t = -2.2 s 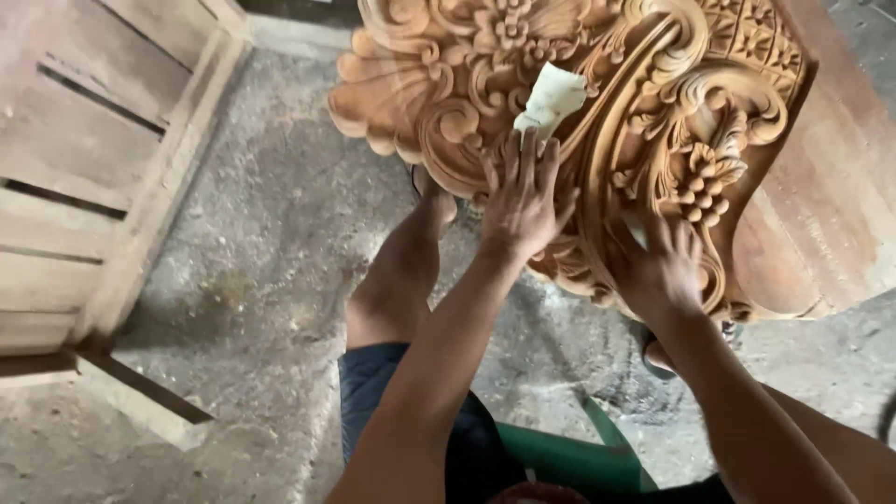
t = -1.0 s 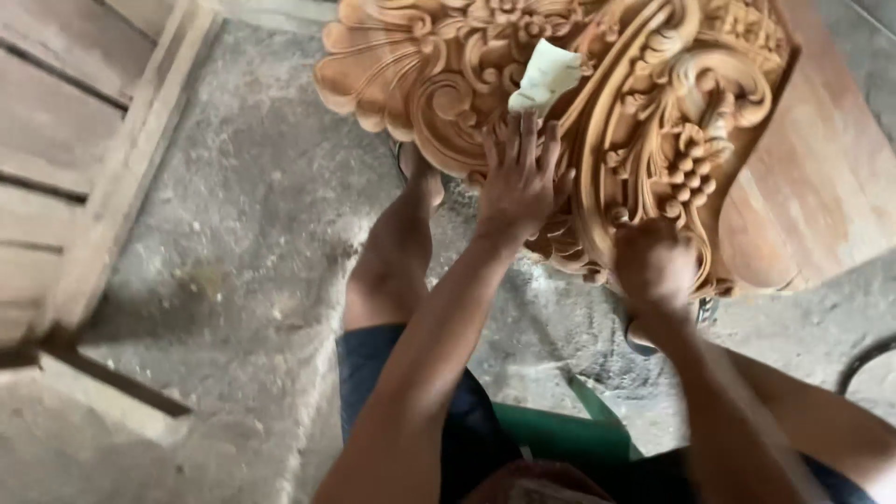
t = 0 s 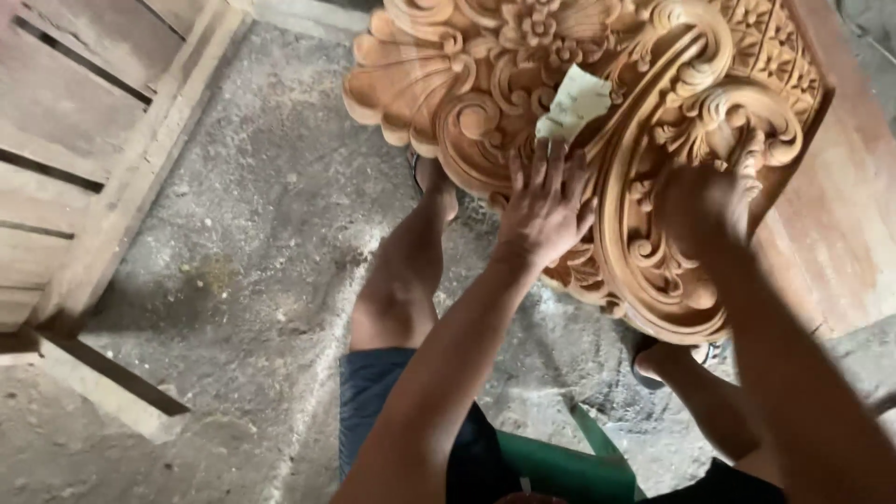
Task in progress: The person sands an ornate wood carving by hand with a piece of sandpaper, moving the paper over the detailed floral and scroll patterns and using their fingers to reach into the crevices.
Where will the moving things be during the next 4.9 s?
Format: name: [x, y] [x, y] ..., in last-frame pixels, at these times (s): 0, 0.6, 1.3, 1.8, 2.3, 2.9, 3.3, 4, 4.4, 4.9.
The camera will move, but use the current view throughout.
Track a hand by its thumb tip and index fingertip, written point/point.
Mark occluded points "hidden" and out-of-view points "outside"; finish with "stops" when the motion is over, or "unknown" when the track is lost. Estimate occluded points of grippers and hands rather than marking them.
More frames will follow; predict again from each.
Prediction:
left hand: [596, 203]/[576, 150] [596, 204]/[575, 151] [590, 207]/[572, 153] [589, 211]/[571, 157] [562, 194]/[571, 155] [570, 205]/[569, 155] [580, 221]/[571, 152] [557, 208]/[565, 151] [560, 212]/[563, 155] [560, 216]/[560, 159]
right hand: [647, 221]/[652, 214] [661, 233]/[677, 238] [643, 201]/[639, 200] [632, 237]/[649, 244] [622, 245]/[631, 245] [629, 233]/[641, 234] [619, 184]/[633, 186] [612, 178]/[628, 179] [618, 162]/[634, 166] [613, 187]/[632, 185]

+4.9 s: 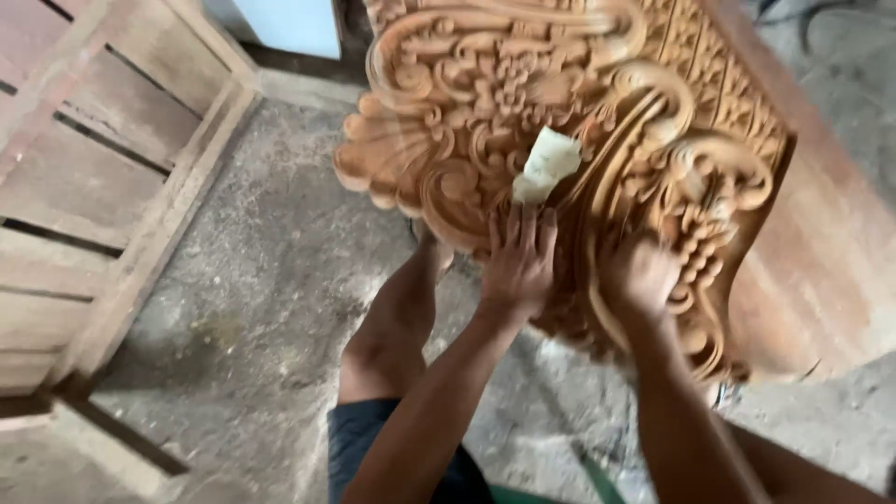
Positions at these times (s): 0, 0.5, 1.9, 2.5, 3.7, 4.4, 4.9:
small reddish-brown piece of sandpaper: hidden hidden hidden [747, 289] [623, 155] [629, 183] [680, 282]
left hand: [549, 255]/[546, 200] [582, 254]/[556, 199] [574, 244]/[546, 192] [638, 275]/[623, 230] [632, 172]/[640, 147] [634, 208]/[630, 202] [677, 296]/[653, 273]
right hand: [602, 222]/[622, 219] [609, 209]/[631, 205] [651, 153]/[664, 153] [735, 313]/[718, 287] [670, 339]/[676, 324] [669, 325]/[682, 292] [694, 284]/[676, 277]

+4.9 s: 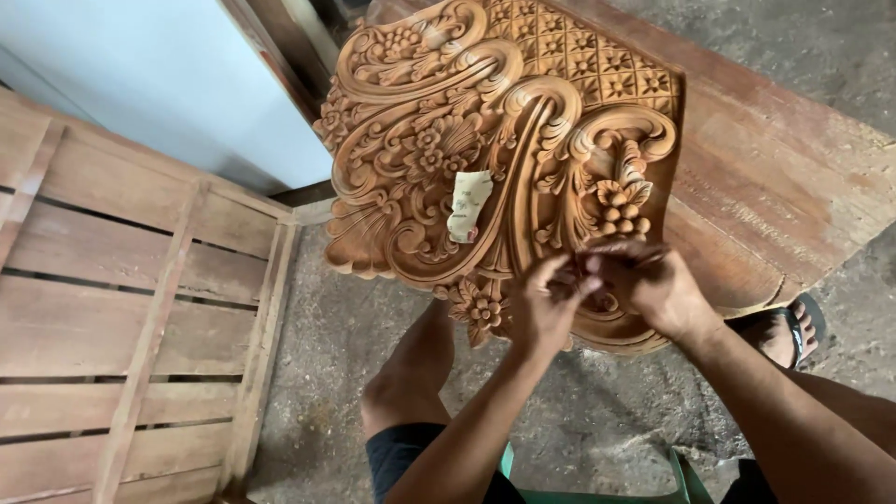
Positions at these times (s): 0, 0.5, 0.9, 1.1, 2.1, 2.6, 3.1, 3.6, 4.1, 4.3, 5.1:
small reddish-brown piece of sandpaper: [594, 260] [606, 250] [611, 185] [596, 198] hidden hidden hidden hidden hidden hidden hidden
left hand: [594, 273]/[576, 260] [578, 251]/[558, 228] [532, 227]/[496, 198] [532, 229]/[496, 198] [536, 234]/[505, 203] [536, 221]/[504, 198] stops
right hand: [597, 259]/[590, 257] [613, 241]/[601, 233] [594, 180]/[596, 176] [592, 196]/[598, 194] [594, 183]/[597, 186] [597, 191]/[609, 199] [623, 154]/[636, 159] [606, 167]/[616, 163] [599, 227]/[599, 208] [606, 225]/[614, 217] [583, 199]/[596, 206]

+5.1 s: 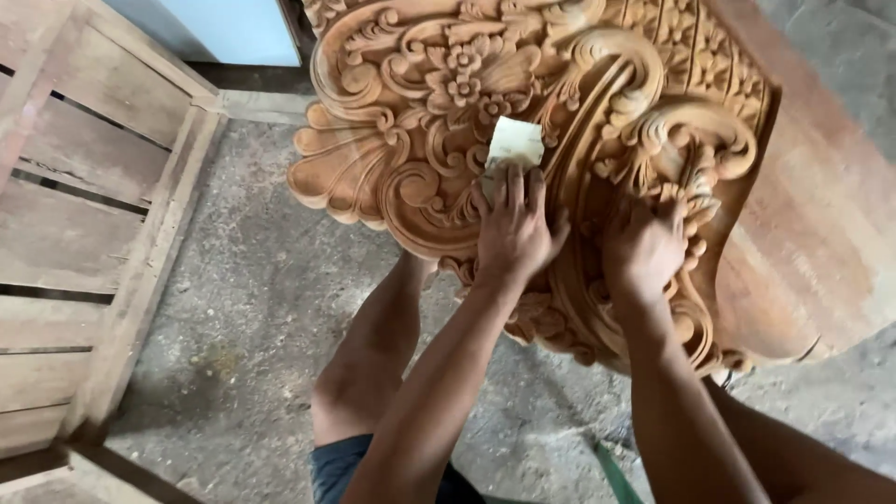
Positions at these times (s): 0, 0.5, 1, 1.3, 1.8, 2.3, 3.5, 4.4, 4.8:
left hand: [563, 214]/[532, 169] [561, 215]/[530, 175] [555, 223]/[535, 173] [547, 236]/[533, 176] [570, 232]/[531, 177] [570, 223]/[532, 176] [560, 217]/[532, 172] [574, 211]/[542, 164] [665, 306]/[655, 288]
right hand: [621, 200]/[629, 210] [620, 193]/[626, 197] [644, 168]/[645, 161] [635, 172]/[637, 162] [634, 170]/[631, 155] [644, 168]/[650, 152] [641, 184]/[659, 182] [660, 262]/[665, 259] [678, 339]/[678, 282]

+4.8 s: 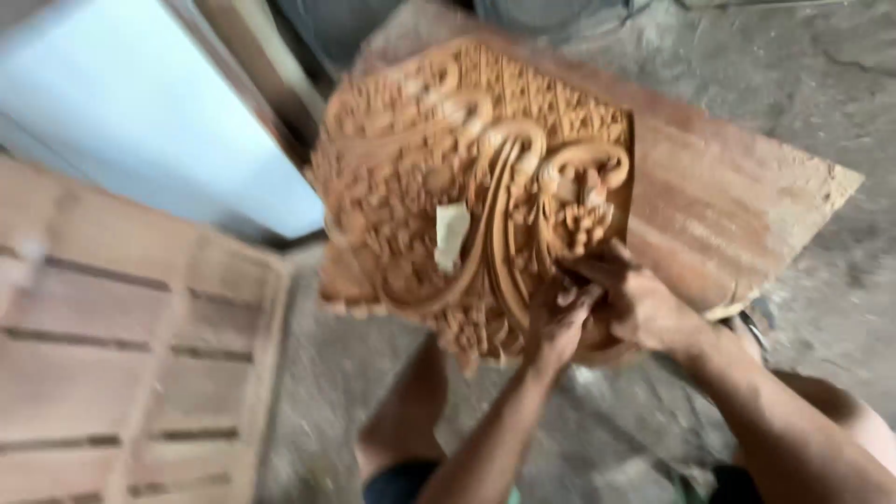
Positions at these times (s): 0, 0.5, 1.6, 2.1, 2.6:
small reddish-brown piece of sandpaper: [577, 280] [568, 303] [537, 203] [537, 249] [542, 263]
left hand: [593, 285]/[590, 274] [548, 275]/[569, 277] [545, 215]/[533, 222] [547, 252]/[537, 247] [539, 272]/[543, 256]
right hand: [594, 305]/[568, 261] [594, 307]/[582, 267] [602, 286]/[603, 243] [600, 285]/[616, 232] [600, 287]/[620, 233]

